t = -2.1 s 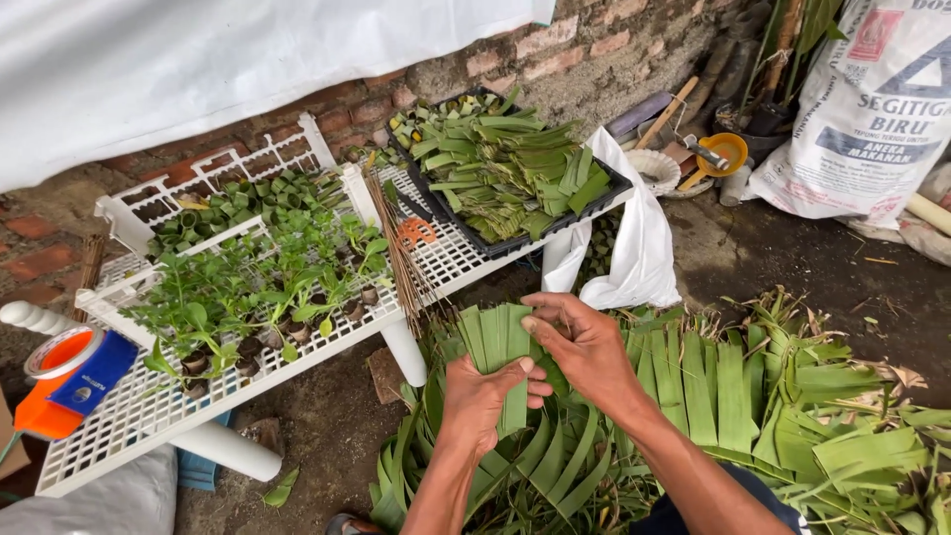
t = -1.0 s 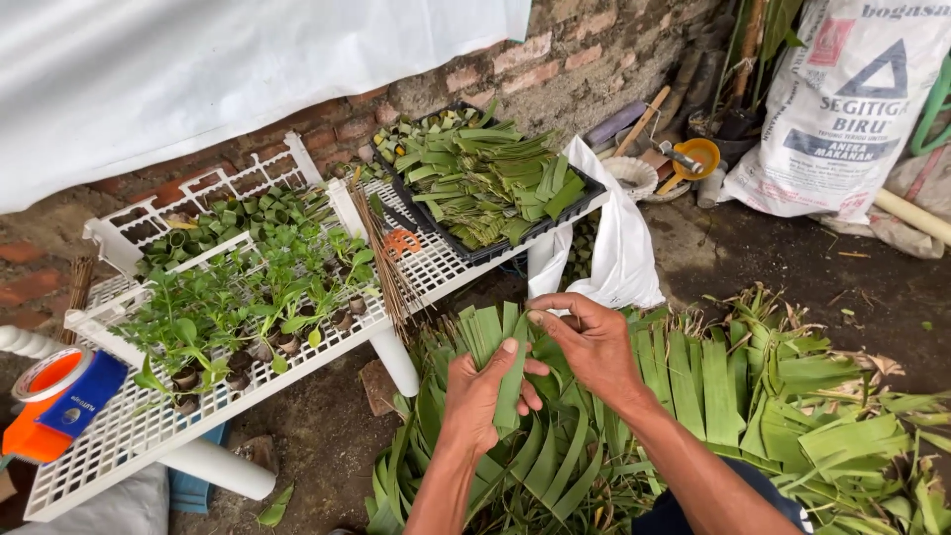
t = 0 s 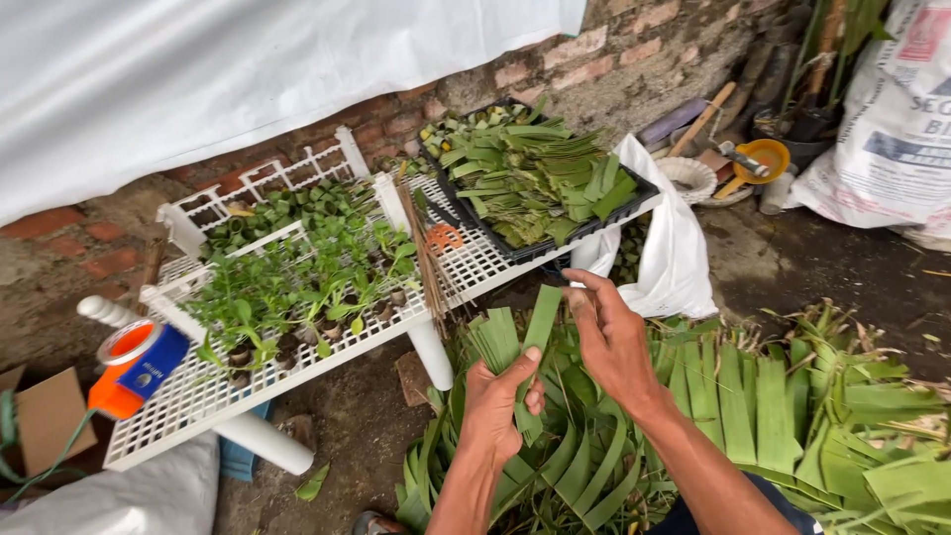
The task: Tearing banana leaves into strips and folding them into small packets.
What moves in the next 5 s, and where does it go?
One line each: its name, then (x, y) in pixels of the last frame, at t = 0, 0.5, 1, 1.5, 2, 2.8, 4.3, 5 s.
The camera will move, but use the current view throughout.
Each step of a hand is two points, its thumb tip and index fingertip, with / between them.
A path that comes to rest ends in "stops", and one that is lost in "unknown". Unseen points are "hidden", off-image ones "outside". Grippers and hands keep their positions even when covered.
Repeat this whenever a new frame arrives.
banana leaf strip: (541, 327) (558, 333) (574, 345) (555, 351) (563, 349) (554, 359) (528, 333) (536, 339)
left hand: (537, 355)/(529, 358) (553, 365)/(544, 364) (550, 367)/(545, 367) (537, 344)/(528, 326) (545, 338)/(554, 346) (552, 357)/(548, 358) (531, 343)/(523, 330) (525, 336)/(527, 343)
right hand: (573, 309)/(568, 274) (575, 315)/(559, 291) (595, 328)/(575, 300) (572, 360)/(569, 334) (580, 352)/(566, 336) (581, 356)/(561, 334) (554, 359)/(539, 338) (538, 347)/(529, 336)

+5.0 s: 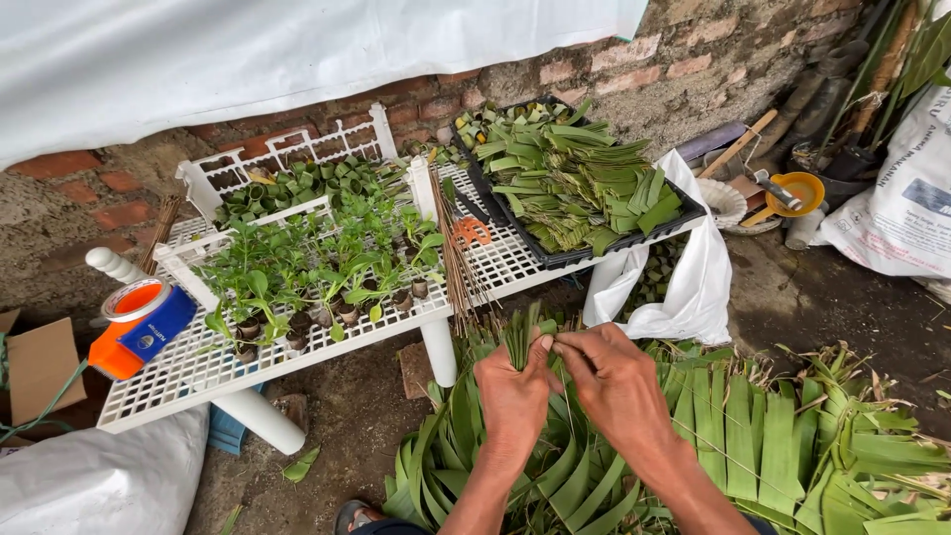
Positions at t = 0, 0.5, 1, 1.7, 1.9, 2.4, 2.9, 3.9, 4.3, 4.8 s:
bundle of banana leaf strips: (517, 342) (518, 339) (521, 340) (515, 345) (520, 343) (529, 353) (559, 352) (310, 182) (447, 330) (505, 353)
banana leaf strip: (564, 347) (569, 351) (570, 359) (566, 358) (567, 360) (576, 372) hidden hidden hidden hidden
left hand: (551, 342)/(552, 350) (564, 368)/(569, 358) (564, 370)/(566, 365) (561, 369)/(560, 361) (563, 374)/(566, 370) (568, 385)/(564, 391) (550, 367)/(559, 355) (350, 199)/(300, 176) (464, 322)/(470, 304) (534, 369)/(533, 359)
right hand: (564, 355)/(556, 343) (594, 365)/(580, 357) (592, 367)/(581, 360) (590, 366)/(577, 357) (589, 369)/(578, 363) (590, 379)/(584, 374) (581, 363)/(584, 365) (649, 327)/(637, 312) (671, 325)/(653, 305) (603, 352)/(597, 331)

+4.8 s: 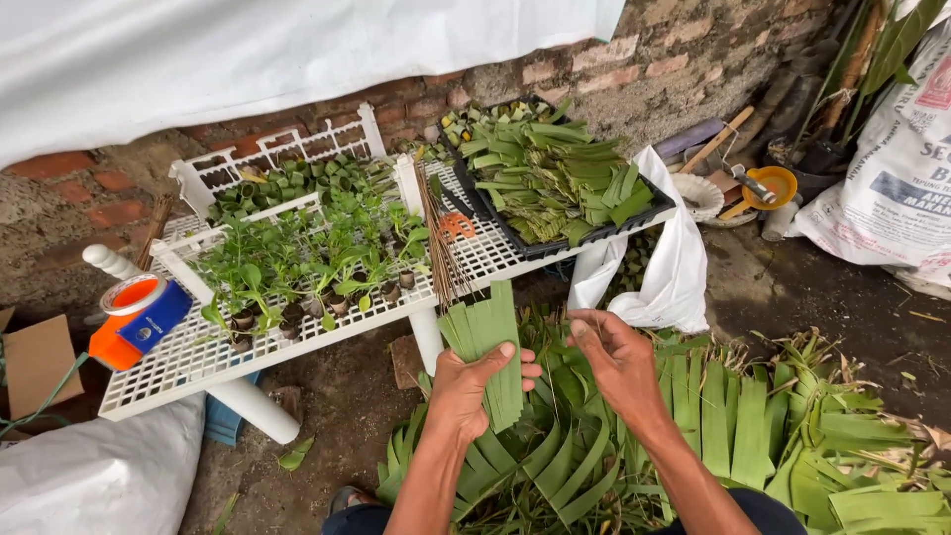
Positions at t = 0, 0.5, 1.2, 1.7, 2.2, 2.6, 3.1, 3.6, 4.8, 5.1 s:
bundle of banana leaf strips: (484, 336) (497, 345) (481, 350) (484, 346) (488, 347) (497, 355) (505, 358) (496, 350) (485, 355) (489, 356)
banana leaf strip: hidden (528, 344) (546, 349) (531, 353) (533, 372) (539, 387) (549, 385) (556, 357) (544, 361) (546, 361)
left hand: (511, 349)/(512, 341) (526, 365)/(532, 351) (497, 351)/(501, 324) (524, 352)/(520, 354) (529, 366)/(521, 369) (536, 377)/(528, 385) (545, 387)/(538, 387) (534, 365)/(540, 373) (529, 366)/(529, 345) (528, 365)/(538, 348)
right hand: (575, 332)/(572, 314) (538, 339)/(532, 334) (562, 324)/(558, 321) (544, 332)/(551, 314) (562, 349)/(553, 329) (559, 355)/(541, 338) (567, 349)/(551, 333) (563, 356)/(553, 336) (555, 369)/(541, 353) (546, 362)/(548, 346)

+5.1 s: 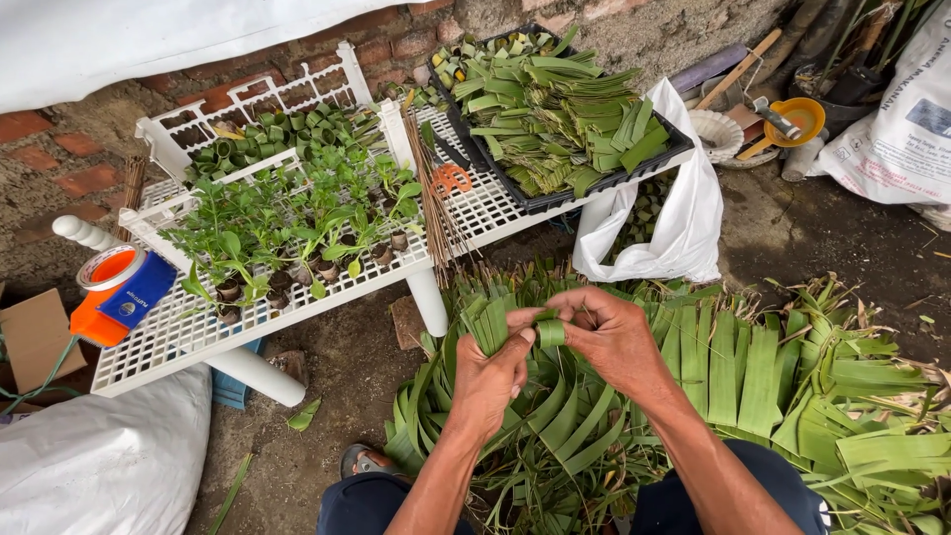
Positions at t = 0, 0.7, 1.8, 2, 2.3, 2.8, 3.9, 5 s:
banana leaf strip: (550, 330) (542, 337) (540, 329) (542, 331) (541, 327) (537, 326) (545, 331) (527, 310)
left hand: (530, 335)/(541, 316) (538, 336)/(530, 340) (541, 329)/(534, 322) (542, 333)/(536, 325) (542, 335)/(533, 327) (538, 331)/(530, 324) (547, 339)/(539, 325) (533, 321)/(522, 313)

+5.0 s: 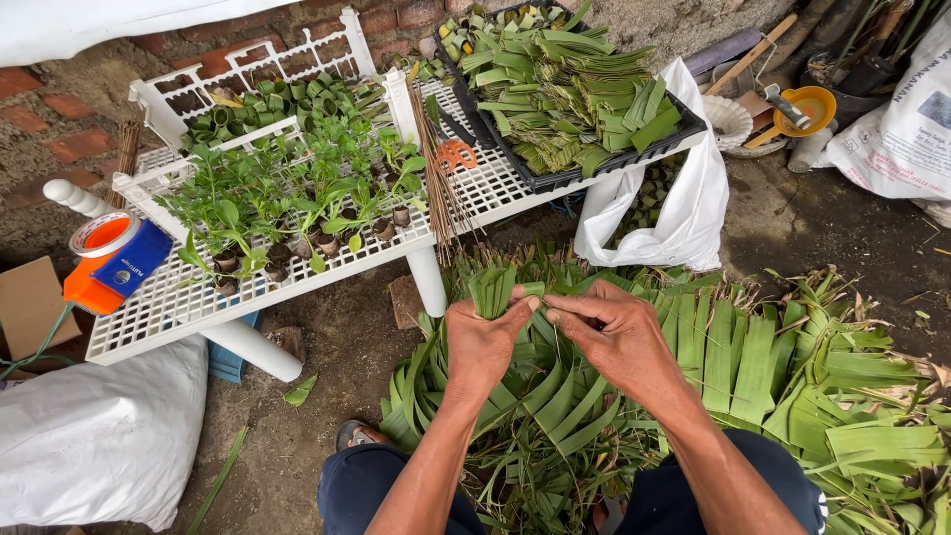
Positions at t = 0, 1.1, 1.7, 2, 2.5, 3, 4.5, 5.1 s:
bundle of banana leaf strips: (492, 291) (494, 292) (498, 291) (501, 291) (548, 311) (390, 237) (509, 315) (576, 302)
banana leaf strip: (532, 291) (549, 304) (549, 305) (554, 305) (497, 261) (438, 213) hidden hidden
thin wooden stick: hidden hidden hidden hidden hidden (568, 316) (562, 408) hidden
left hand: (538, 302)/(527, 293) (539, 313)/(543, 306) (536, 317)/(543, 308) (541, 318)/(550, 307) (542, 306)/(554, 295) (431, 219)/(434, 215) (529, 315)/(530, 290) (606, 324)/(606, 324)
right hand: (564, 320)/(544, 295) (576, 313)/(555, 304) (580, 308)/(558, 305) (577, 310)/(559, 307) (567, 308)/(554, 298) (584, 287)/(572, 280) (625, 349)/(602, 335) (632, 309)/(637, 271)

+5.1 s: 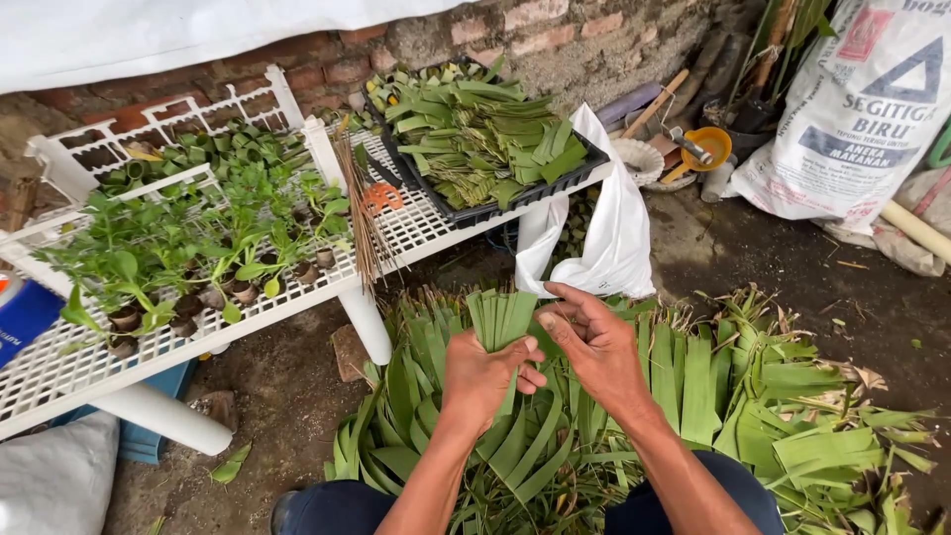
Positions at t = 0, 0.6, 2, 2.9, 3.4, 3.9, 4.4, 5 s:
bundle of banana leaf strips: (499, 321) (505, 322) (422, 355) (405, 367) (396, 357) (389, 357) (393, 355) (442, 371)
banana leaf strip: hidden (527, 318) (470, 360) (448, 366) (452, 364) (443, 365) (434, 356) hidden
left hand: (530, 340)/(531, 340) (536, 340)/(536, 343) (468, 368)/(465, 365) (428, 377)/(437, 371) (449, 368)/(440, 365) (441, 367)/(438, 363) (428, 363)/(427, 357) (446, 366)/(453, 361)
right hand: (549, 320)/(549, 284) (547, 311)/(545, 294) (480, 327)/(466, 320) (463, 366)/(463, 351) (458, 364)/(452, 358) (457, 362)/(442, 354) (464, 379)/(451, 357) (464, 374)/(451, 364)

